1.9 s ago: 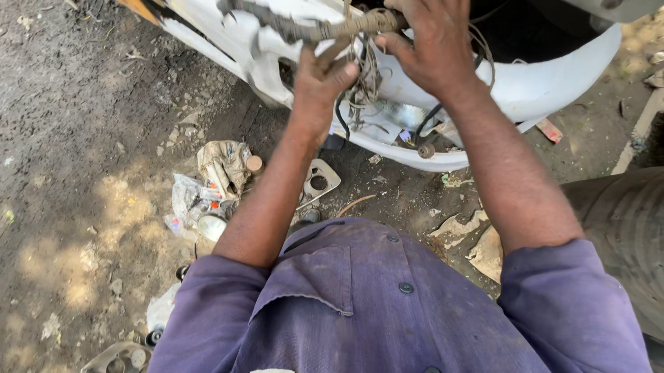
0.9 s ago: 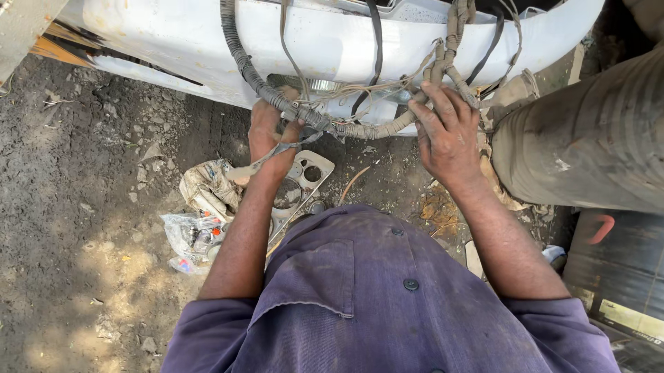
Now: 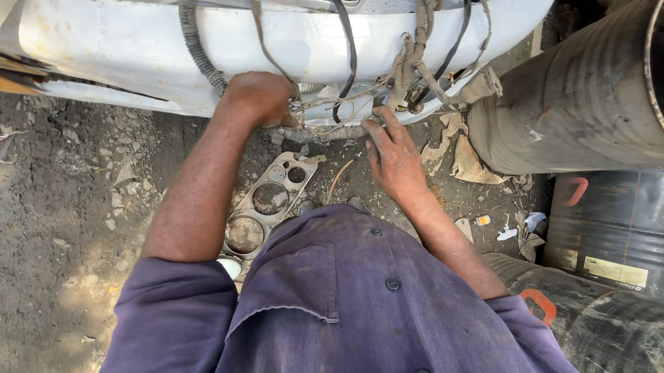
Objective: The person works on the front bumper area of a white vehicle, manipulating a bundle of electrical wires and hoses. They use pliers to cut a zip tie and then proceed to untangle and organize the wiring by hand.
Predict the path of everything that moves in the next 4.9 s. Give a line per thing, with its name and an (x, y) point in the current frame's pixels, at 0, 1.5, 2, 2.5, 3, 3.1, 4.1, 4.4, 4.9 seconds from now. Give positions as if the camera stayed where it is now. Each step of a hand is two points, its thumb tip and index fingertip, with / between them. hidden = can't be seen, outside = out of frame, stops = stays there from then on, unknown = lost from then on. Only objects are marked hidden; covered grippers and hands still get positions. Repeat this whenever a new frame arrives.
taped wiring harness with loose wires: (348, 132) (327, 136) (324, 139) (329, 137) (323, 138) (329, 140) (329, 138) (332, 135) (329, 130)
thin beige wire strand: hidden hidden hidden hidden hidden hidden (395, 137) (391, 138) (359, 121)
left hand: (293, 125)/(282, 113) (250, 152)/(256, 138) (233, 104)/(230, 91) (218, 73)/(217, 68) (255, 130)/(251, 119) (232, 121)/(230, 114) (231, 128)/(219, 123) (321, 169)/(331, 142) (323, 166)/(329, 148)
right hand: (369, 143)/(366, 123) (364, 141)/(365, 115) (351, 135)/(345, 131) (354, 156)/(348, 147) (372, 129)/(362, 127) (428, 109)/(412, 112) (417, 159)/(406, 157) (413, 171)/(401, 166) (359, 139)/(358, 123)

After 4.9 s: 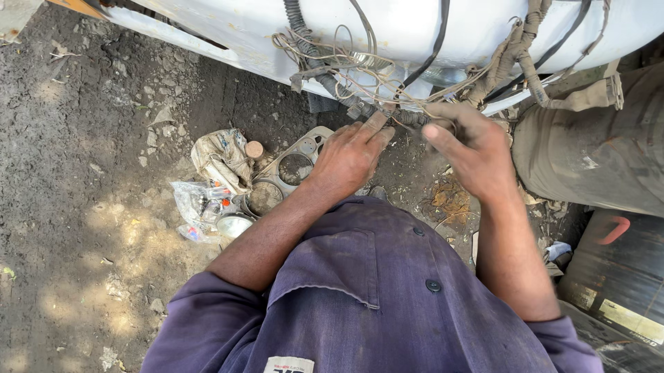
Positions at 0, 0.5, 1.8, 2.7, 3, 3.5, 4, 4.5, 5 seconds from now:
taped wiring harness with loose wires: (399, 112) (399, 108) (428, 111) (469, 125) (469, 125) (469, 125) (469, 125) (432, 126) (406, 116)
thin beige wire strand: (431, 109) (511, 135) (481, 170) (457, 167) (465, 177) (488, 190) (447, 170) hidden hidden
left hand: (375, 149)/(387, 131) (379, 110)/(362, 73) (318, 75)/(313, 62) (522, 174)/(520, 163) (511, 175)/(513, 164) (432, 148)/(423, 138) (391, 128)/(394, 124) (389, 136)/(386, 135) (381, 152)/(384, 147)
right hand: (427, 128)/(427, 111) (527, 168)/(512, 172) (563, 182)/(549, 176) (490, 208)/(484, 195) (489, 206)/(481, 192) (506, 183)/(496, 181) (489, 164)/(478, 171) (452, 156)/(440, 149) (416, 136)/(408, 128)

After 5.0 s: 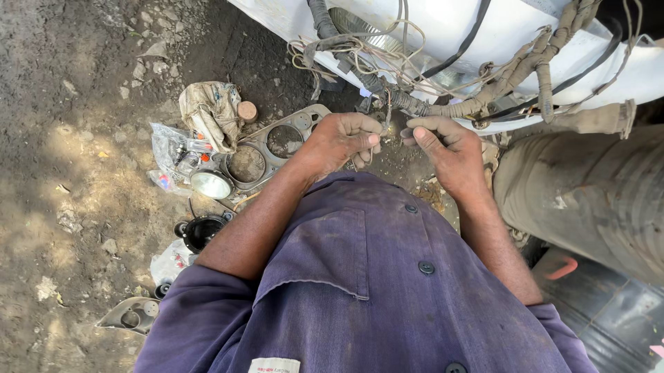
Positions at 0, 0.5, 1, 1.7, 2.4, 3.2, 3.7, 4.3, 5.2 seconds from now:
taped wiring harness with loose wires: (415, 104) (409, 80) (391, 86) (372, 103) (372, 117) (374, 123) (393, 122) (405, 118) (398, 97)
left hand: (377, 139)/(381, 135) (398, 148)/(398, 153) (336, 101)/(329, 90) (309, 85)/(317, 95) (334, 126)/(346, 128) (323, 109)/(317, 96) (326, 118)/(337, 96) (309, 55)/(315, 75) (308, 48)/(321, 71)
right hand: (416, 130)/(411, 121) (389, 104)/(401, 102) (397, 114)/(395, 109) (403, 126)/(410, 107) (381, 118)/(373, 121) (383, 130)/(376, 132) (383, 135)/(376, 139) (375, 147)/(369, 140) (368, 144)/(361, 126)

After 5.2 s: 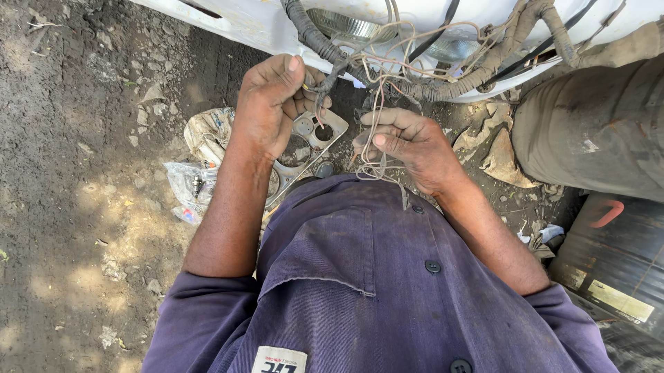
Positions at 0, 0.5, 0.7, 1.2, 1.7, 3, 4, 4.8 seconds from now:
left hand: (296, 58)/(314, 77) (300, 85)/(311, 88) (342, 123)/(349, 118) (350, 98)/(361, 97) (344, 103)/(356, 93) (355, 102)/(363, 96) (349, 49)/(348, 30) (318, 71)/(319, 54)
right hand: (377, 137)/(365, 121) (375, 141)/(359, 131) (374, 144)/(359, 144) (376, 156)/(371, 159) (388, 175)/(379, 174) (400, 98)/(406, 90) (417, 16)/(425, 15) (428, 107)/(418, 103)

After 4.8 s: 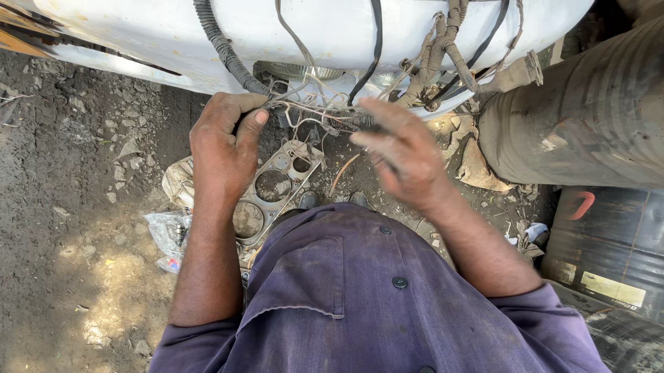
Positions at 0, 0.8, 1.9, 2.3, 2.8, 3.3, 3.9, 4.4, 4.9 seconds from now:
taped wiring harness with loose wires: (342, 116) (405, 102) (400, 99) (403, 111) (390, 117) (388, 120) (393, 113) (392, 114) (387, 115)
left hand: (263, 114)/(261, 100) (435, 33)/(425, 22) (447, 68)/(428, 68) (410, 102)/(400, 70) (388, 54)/(380, 57) (384, 41)/(381, 23) (394, 81)/(384, 73) (380, 54)/(386, 62) (368, 57)/(376, 69)
right hand: (365, 134)/(354, 132) (449, 61)/(452, 17) (453, 72)/(455, 33) (451, 72)/(450, 35) (450, 69)/(453, 33) (400, 74)/(401, 63) (410, 75)/(402, 62) (391, 79)/(393, 60) (401, 65)/(391, 48)

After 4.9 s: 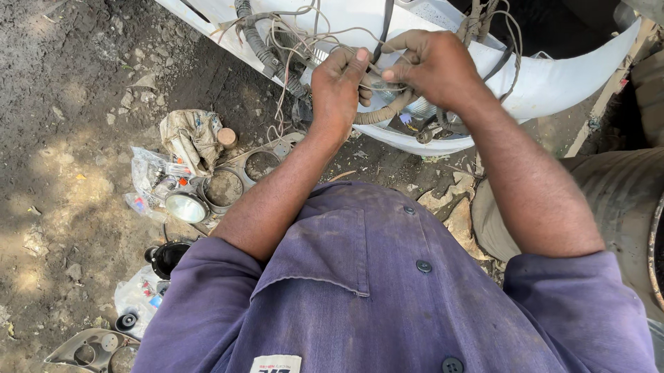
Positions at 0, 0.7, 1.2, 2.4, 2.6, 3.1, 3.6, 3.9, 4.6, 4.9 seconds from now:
taped wiring harness with loose wires: (365, 114) (370, 109) (387, 107) (381, 115) (381, 116) (371, 118) (365, 117) (347, 112) (320, 72) (318, 82)
left hand: (364, 53)/(369, 67) (407, 89)/(395, 60) (411, 75)/(393, 89) (403, 76)/(388, 90) (390, 56)/(386, 83) (385, 138)/(378, 99) (303, 105)/(301, 92) (260, 45)/(256, 15) (251, 54)/(267, 51) (282, 97)/(291, 84)
right hand: (391, 71)/(388, 53) (482, 30)/(481, 12) (504, 35)/(518, 13) (432, 73)/(437, 53) (435, 72)/(437, 53) (437, 71)/(440, 55) (453, 59)/(456, 40) (377, 100)/(379, 70) (308, 122)/(327, 80) (325, 89)/(327, 60)

